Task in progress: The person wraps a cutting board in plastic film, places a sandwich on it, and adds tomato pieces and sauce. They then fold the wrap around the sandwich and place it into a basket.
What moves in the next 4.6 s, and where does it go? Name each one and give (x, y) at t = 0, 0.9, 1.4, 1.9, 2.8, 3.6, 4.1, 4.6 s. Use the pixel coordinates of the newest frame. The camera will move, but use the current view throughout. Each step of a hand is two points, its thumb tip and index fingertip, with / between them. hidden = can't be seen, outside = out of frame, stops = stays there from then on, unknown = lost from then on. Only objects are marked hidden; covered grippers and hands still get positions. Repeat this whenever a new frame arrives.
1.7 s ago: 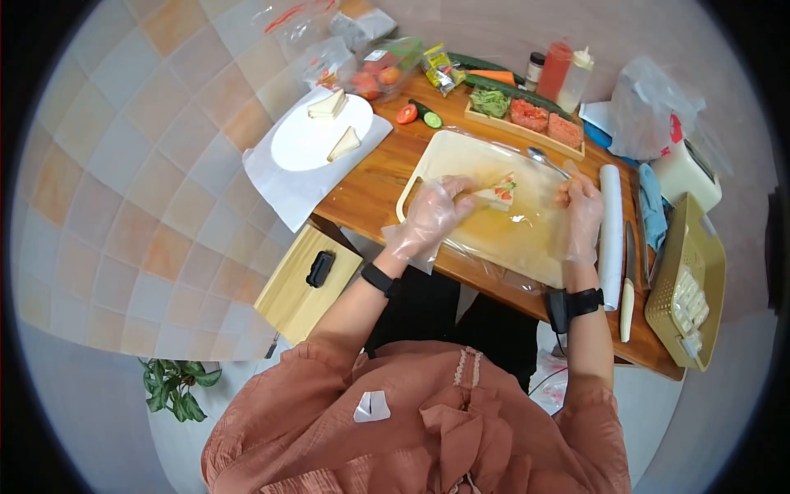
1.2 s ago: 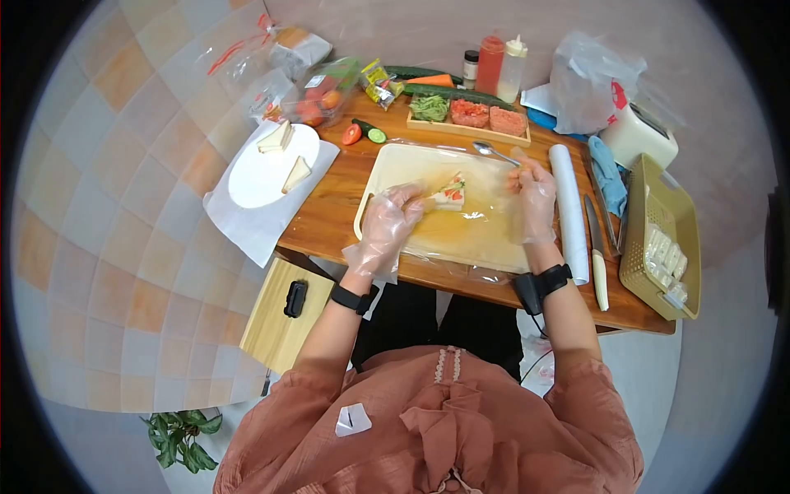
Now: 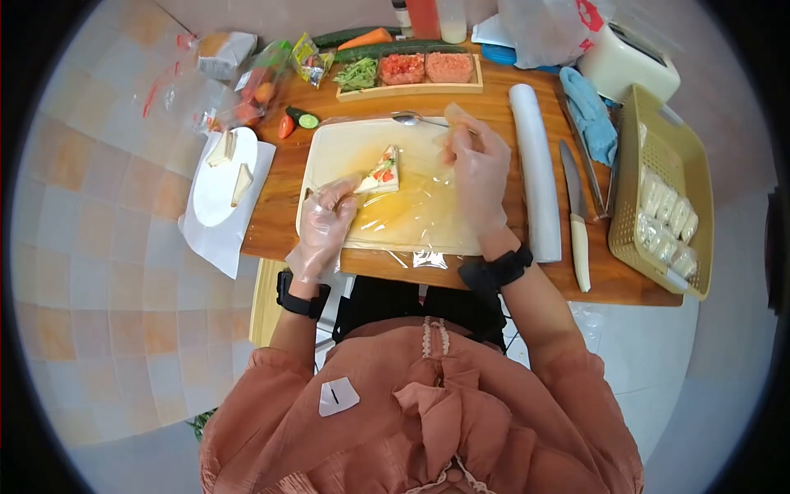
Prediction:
metal spoon: (423, 120) (429, 146) (430, 145) (437, 145) (433, 149) (428, 141) (403, 148) (397, 154)
right hand: (453, 130)/(445, 114) (455, 139)/(450, 133) (451, 132)/(445, 131) (452, 137)/(454, 132) (445, 144)/(449, 137) (457, 136)/(449, 136) (433, 158)/(422, 147) (422, 169)/(414, 154)

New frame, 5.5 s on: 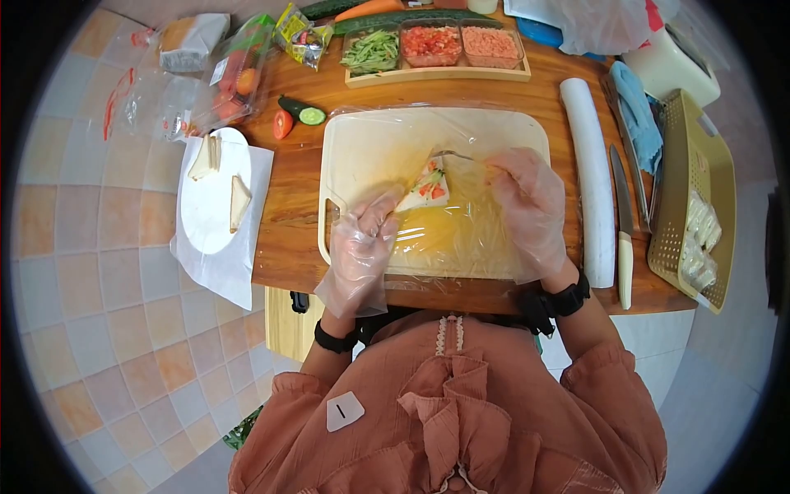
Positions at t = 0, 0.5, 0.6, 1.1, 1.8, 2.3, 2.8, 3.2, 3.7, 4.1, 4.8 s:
metal spoon: (458, 154) (455, 191) (449, 193) (444, 196) (432, 200) (428, 202) (428, 204) (431, 217) (439, 216) (446, 211) (437, 209)
right hand: (493, 176)/(490, 162) (483, 197)/(478, 187) (480, 199)/(472, 192) (476, 204)/(465, 192) (463, 219)/(452, 208) (459, 230)/(443, 214) (455, 243)/(435, 228) (452, 266)/(428, 242) (465, 266)/(439, 246) (474, 263)/(445, 239) (475, 257)/(440, 233)

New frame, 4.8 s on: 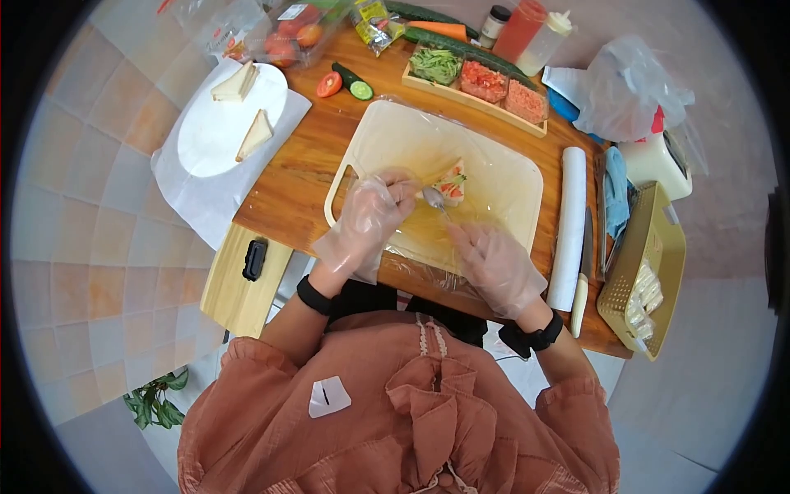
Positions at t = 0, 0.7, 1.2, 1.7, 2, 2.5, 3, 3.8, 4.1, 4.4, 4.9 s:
metal spoon: (442, 210) (452, 215) (516, 164) (545, 114) (541, 111) (541, 111) (541, 111) hidden hidden hidden hidden
white sauce squeeze bottle: (544, 44) (544, 44) (544, 44) (544, 44) (544, 44) (544, 47) (554, 48) (625, 87) (603, 168) (527, 233) (464, 266)
left hand: (409, 198)/(412, 192) (408, 198)/(411, 192) (409, 198)/(412, 191) (410, 203)/(409, 192) (408, 203)/(409, 194) (414, 208)/(411, 192) (417, 209)/(415, 195) (392, 197)/(392, 174) (317, 153)/(338, 145) (350, 226)/(383, 180) (445, 336)/(471, 240)
right hand: (469, 257)/(452, 224) (474, 263)/(461, 230) (542, 188)/(535, 173) (565, 112)/(560, 117) (578, 104)/(577, 113) (548, 48)/(560, 41) (561, 40)/(561, 33) (659, 97)/(649, 73) (654, 161)/(630, 127) (571, 222)/(540, 179) (519, 256)/(535, 213)

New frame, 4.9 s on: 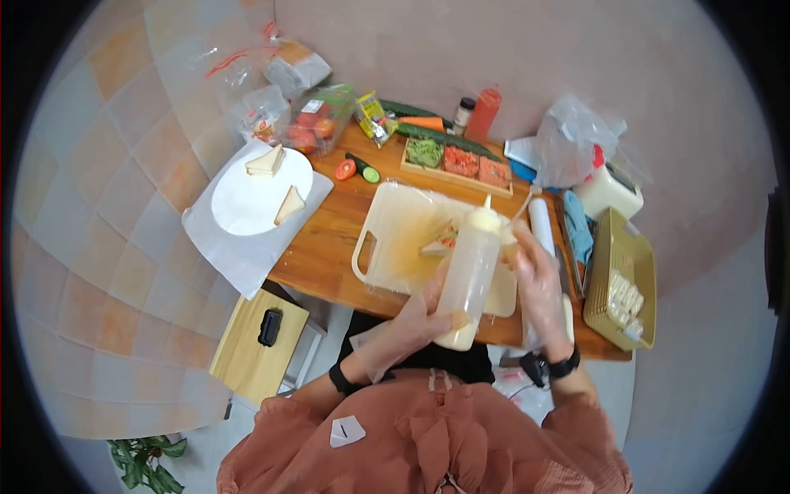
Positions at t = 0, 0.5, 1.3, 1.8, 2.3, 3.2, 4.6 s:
white sauce squeeze bottle: (469, 278) (489, 273) (510, 157) (490, 151) (489, 154) (476, 158) (471, 156)
left hand: (467, 320)/(471, 259) (472, 300)/(482, 260) (504, 180)/(498, 143) (492, 181)/(488, 154) (502, 180)/(488, 153) (479, 177)/(477, 158) (476, 181)/(473, 157)
right hand: (505, 266)/(510, 236) (487, 259)/(496, 228) (501, 178)/(488, 159) (475, 193)/(469, 168) (473, 186)/(473, 166) (463, 188)/(464, 169) (456, 189)/(461, 172)

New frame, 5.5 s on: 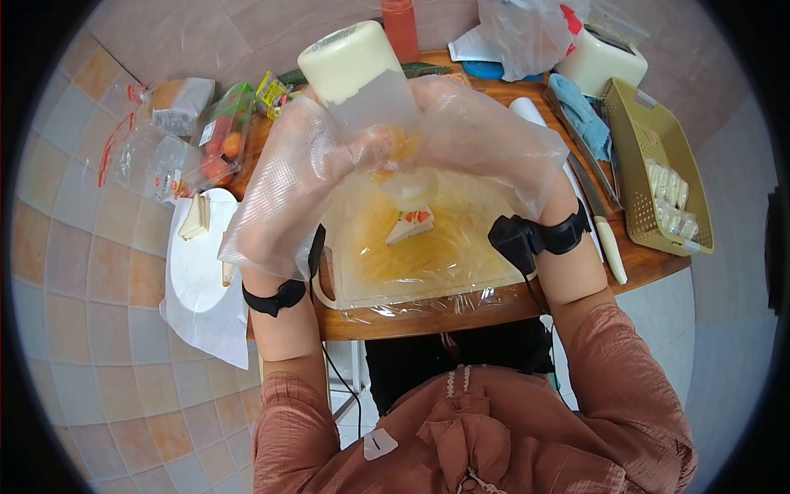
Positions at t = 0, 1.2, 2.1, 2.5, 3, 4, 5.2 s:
white sauce squeeze bottle: (370, 105) (358, 110) (370, 106) (369, 112) (361, 119) (364, 106) (358, 119)
left hand: (396, 139)/(383, 110) (390, 144)/(370, 110) (393, 145)/(378, 112) (392, 151)/(367, 139) (389, 156)/(353, 137) (385, 141)/(365, 125) (378, 160)/(349, 133)
right hand: (381, 167)/(380, 132) (371, 175)/(368, 133) (387, 169)/(393, 126) (377, 178)/(387, 129) (373, 192)/(374, 142) (384, 160)/(387, 125) (367, 192)/(376, 152)

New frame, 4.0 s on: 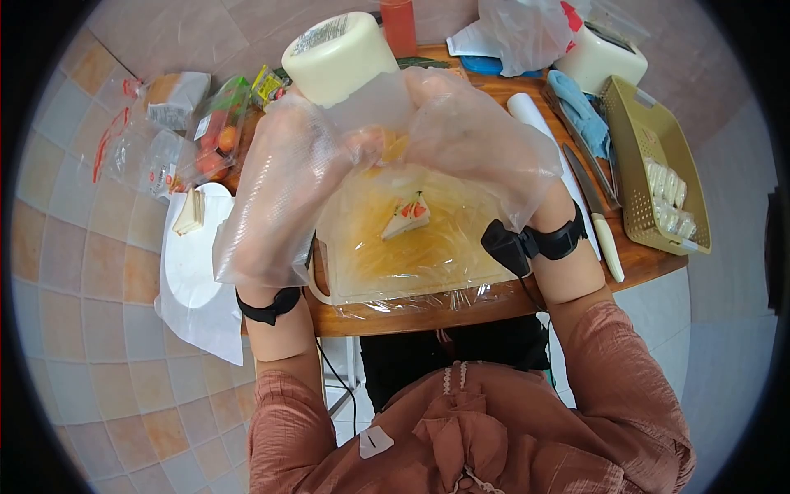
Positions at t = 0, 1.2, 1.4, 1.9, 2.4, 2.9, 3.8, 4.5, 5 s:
white sauce squeeze bottle: (360, 99) (354, 111) (350, 108) (352, 104) (359, 101) (357, 108) (361, 106) (448, 3) (439, 10)
left hand: (381, 134)/(361, 118) (374, 153)/(345, 126) (366, 156)/(338, 125) (364, 143)/(347, 121) (366, 142)/(354, 129) (370, 154)/(351, 134) (360, 143)/(343, 116) (235, 132)/(240, 101) (187, 155)/(196, 114)
right hand: (379, 153)/(383, 118) (362, 186)/(372, 145) (362, 183)/(368, 141) (369, 169)/(369, 120) (371, 161)/(375, 119) (364, 173)/(373, 123) (367, 162)/(370, 121) (457, 3)/outside (441, 9)/(437, 2)

